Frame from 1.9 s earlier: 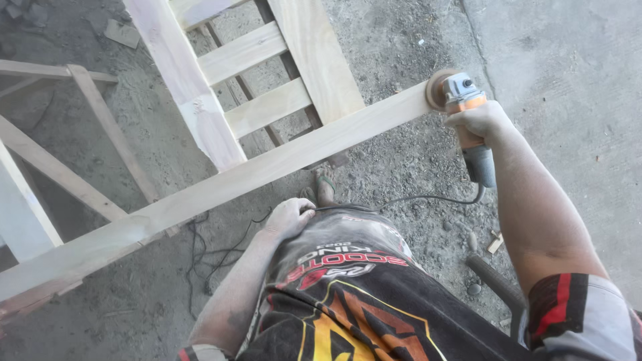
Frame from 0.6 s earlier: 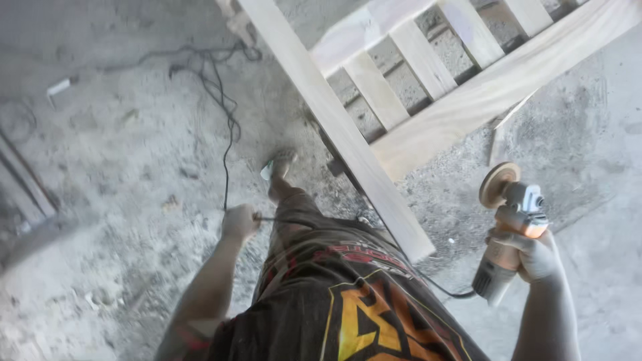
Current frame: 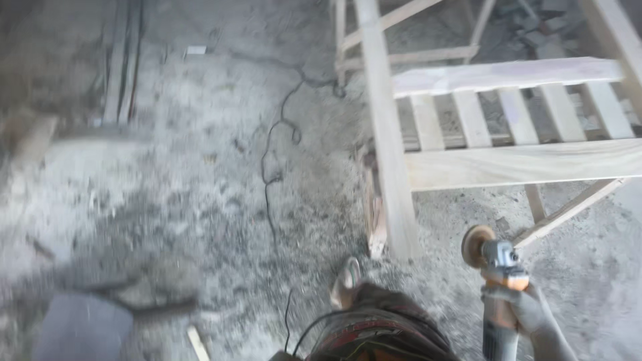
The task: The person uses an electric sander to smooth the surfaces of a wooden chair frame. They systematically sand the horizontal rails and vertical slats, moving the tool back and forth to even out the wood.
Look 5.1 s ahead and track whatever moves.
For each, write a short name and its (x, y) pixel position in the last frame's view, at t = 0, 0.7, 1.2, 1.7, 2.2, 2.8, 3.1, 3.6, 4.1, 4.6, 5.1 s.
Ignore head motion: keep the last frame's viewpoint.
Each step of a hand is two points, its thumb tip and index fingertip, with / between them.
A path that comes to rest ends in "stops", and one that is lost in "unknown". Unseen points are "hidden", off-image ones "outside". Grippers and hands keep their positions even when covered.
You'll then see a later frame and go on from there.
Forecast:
orange and grey electric sander: (501, 287) (415, 242) (395, 189) (397, 225) (401, 214) (401, 180) (389, 144) (383, 128) (386, 241) (492, 212) (589, 228)
black power cord: (306, 329) outside (399, 354) (403, 351) (404, 344) (409, 308) (429, 299) (437, 320) (404, 314) (423, 274) (465, 253)
left hand: (285, 350)/(281, 355) outside outside outside outside (391, 316)/(376, 320) (416, 308)/(388, 304) (419, 332)/(387, 320) (387, 309)/(343, 288) (404, 264)/(373, 243) (440, 248)/(424, 223)
right hand: (484, 289)/(485, 270) (423, 259)/(419, 243) (393, 204)/(392, 190) (407, 244)/(398, 230) (404, 234)/(399, 224) (406, 194)/(402, 182) (393, 157)/(395, 145) (376, 139)/(374, 131) (407, 259)/(398, 240) (485, 229)/(489, 214) (577, 246)/(583, 232)

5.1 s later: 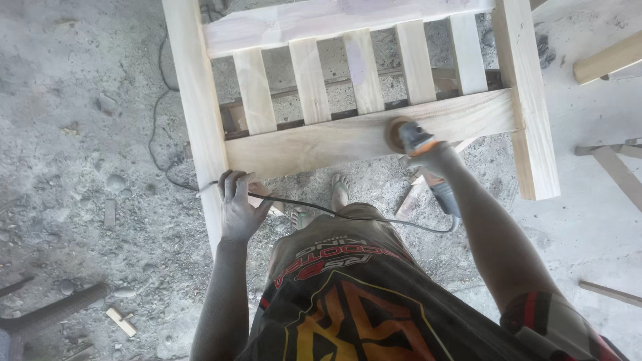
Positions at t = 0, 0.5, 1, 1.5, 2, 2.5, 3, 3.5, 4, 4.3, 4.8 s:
orange and grey electric sander: (424, 155) (463, 139) (349, 142) (401, 133) (469, 123) (410, 137) (330, 156) (436, 149) (377, 158) (301, 172) (259, 183)
black power cord: (296, 203) (317, 224) (291, 205) (293, 202) (304, 225) (272, 247) (247, 241) (260, 242) (218, 280) (97, 292) outside
left hand: (273, 200)/(254, 178) (288, 229)/(284, 233) (269, 198)/(262, 201) (270, 198)/(264, 202) (276, 229)/(269, 240) (229, 262)/(230, 284) (221, 193)/(214, 195) (222, 217)/(222, 224) (197, 267)/(182, 284) (94, 266)/(65, 282) outside
right hand: (411, 173)/(421, 159) (447, 140)/(456, 135) (344, 158)/(352, 146) (389, 146)/(399, 138) (451, 124)/(461, 120) (403, 146)/(417, 138) (342, 173)/(355, 156) (418, 155)/(435, 146) (365, 166)/(381, 158) (285, 178)/(300, 175) (239, 186)/(257, 187)

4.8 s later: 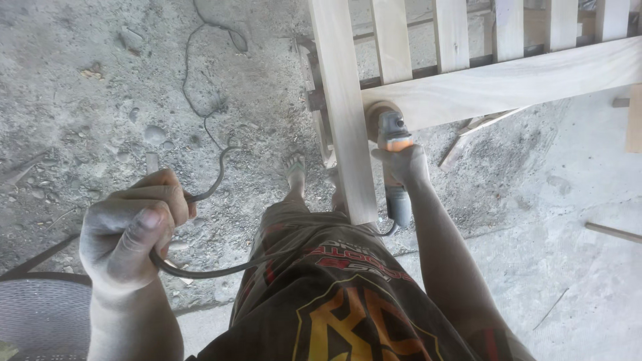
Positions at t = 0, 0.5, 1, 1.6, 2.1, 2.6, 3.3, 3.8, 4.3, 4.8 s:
orange and grey electric sander: (395, 150) (395, 118) (455, 115) (437, 124) (499, 111) (423, 120) (457, 115) (516, 111) (567, 108) (422, 141)
black power cord: (206, 274) (212, 284) (237, 275) (263, 256) (292, 251) (243, 267) (275, 256) (377, 238) (374, 215) (350, 218)
left hand: (155, 211)/(154, 253) (133, 222)/(157, 263) (180, 221)/(188, 258) (221, 205)/(223, 240) (277, 214)/(266, 236) (181, 222)/(207, 246) (244, 209)/(247, 239) (361, 202)/(340, 224) (361, 193)/(336, 211) (346, 175)/(318, 198)
right hand: (375, 153)/(386, 153) (373, 121)/(388, 120) (436, 112)/(448, 109) (422, 131)/(433, 124) (482, 112)/(496, 106) (405, 126)/(418, 118) (439, 125)/(452, 117) (496, 114)/(507, 109) (541, 106)/(551, 106) (415, 157)/(424, 147)

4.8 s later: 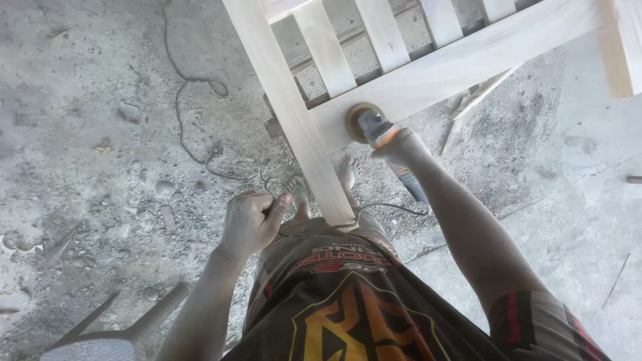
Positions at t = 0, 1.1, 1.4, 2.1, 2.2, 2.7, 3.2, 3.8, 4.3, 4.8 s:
orange and grey electric sander: (384, 142) (366, 147) (364, 166) (374, 137) (372, 148) (369, 147) (374, 160) (443, 123) (398, 138) (459, 125)
black power cord: (301, 236) (146, 306) (155, 301) (175, 285) (184, 280) (199, 277) (198, 272) (212, 269) (217, 266) (228, 267)
left hand: (288, 196)/(267, 223) (26, 279)/(107, 291) (61, 263)/(120, 280) (100, 245)/(144, 268) (117, 239)/(155, 261) (142, 226)/(175, 253) (144, 223)/(172, 254) (161, 225)/(184, 257) (170, 215)/(191, 249) (184, 222)/(200, 257)
right hand: (379, 159)/(389, 147) (348, 156)/(362, 152) (344, 171)/(358, 169) (352, 141)/(367, 136) (355, 156)/(371, 151) (351, 149)/(365, 143) (359, 167)/(371, 160) (424, 124)/(446, 119) (380, 145)/(403, 133) (437, 124)/(463, 119)

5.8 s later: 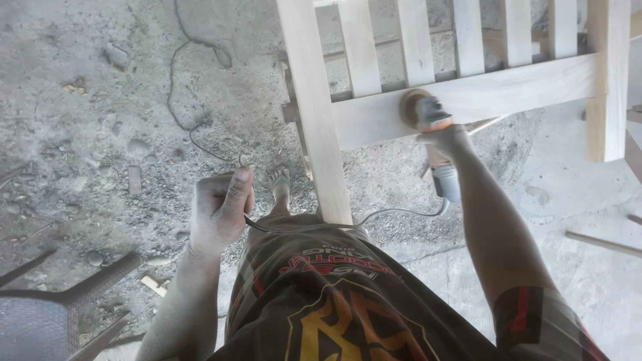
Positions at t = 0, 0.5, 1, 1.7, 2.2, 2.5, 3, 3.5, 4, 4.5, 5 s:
orange and grey electric sander: (435, 133) (457, 119) (376, 137) (478, 118) (535, 98) (546, 99) (495, 139) (560, 147) (573, 111) (513, 127) (562, 107)
black power cord: (276, 232) (270, 232) (246, 241) (380, 183) (384, 157) (381, 150) (367, 162) (467, 182) (456, 173) (447, 171) (362, 204)
left hand: (241, 172)/(245, 212) (230, 177)/(238, 217) (209, 177)/(223, 214) (333, 147)/(324, 165) (336, 166)/(330, 135) (324, 157)/(326, 131) (292, 114)/(269, 109) (430, 139)/(429, 126) (431, 147)/(416, 126) (431, 150)/(408, 134) (351, 222)/(349, 223)
right hand: (421, 142)/(434, 132) (432, 122)/(444, 114) (364, 146)/(373, 131) (463, 128)/(471, 119) (521, 98)/(526, 95) (531, 92)/(538, 93) (485, 146)/(493, 138) (544, 148)/(550, 138) (560, 117)/(558, 112) (513, 135)/(513, 118) (544, 112)/(549, 108)

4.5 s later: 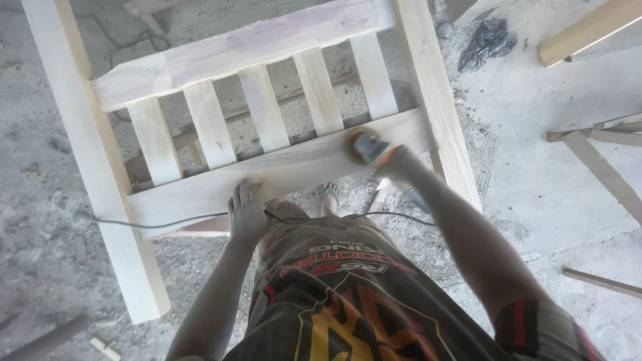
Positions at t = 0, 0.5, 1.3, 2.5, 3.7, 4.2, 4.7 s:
orange and grey electric sander: (382, 160) (404, 140) (274, 170) (337, 166) (344, 181) (361, 168) (218, 209)
black power cord: (286, 221) (253, 250) (276, 247) (311, 247) stops
left hand: (276, 200)/(257, 186) (247, 269)/(249, 268) (237, 271)/(238, 267) (329, 205)/(332, 177) (324, 213)/(335, 190) (344, 206)/(350, 175) (218, 253)/(204, 221)
right hand: (380, 170)/(385, 150) (384, 148)/(399, 140) (274, 192)/(289, 172) (359, 178)/(363, 169) (360, 198)/(370, 190) (382, 183)/(388, 169) (244, 185)/(242, 195)

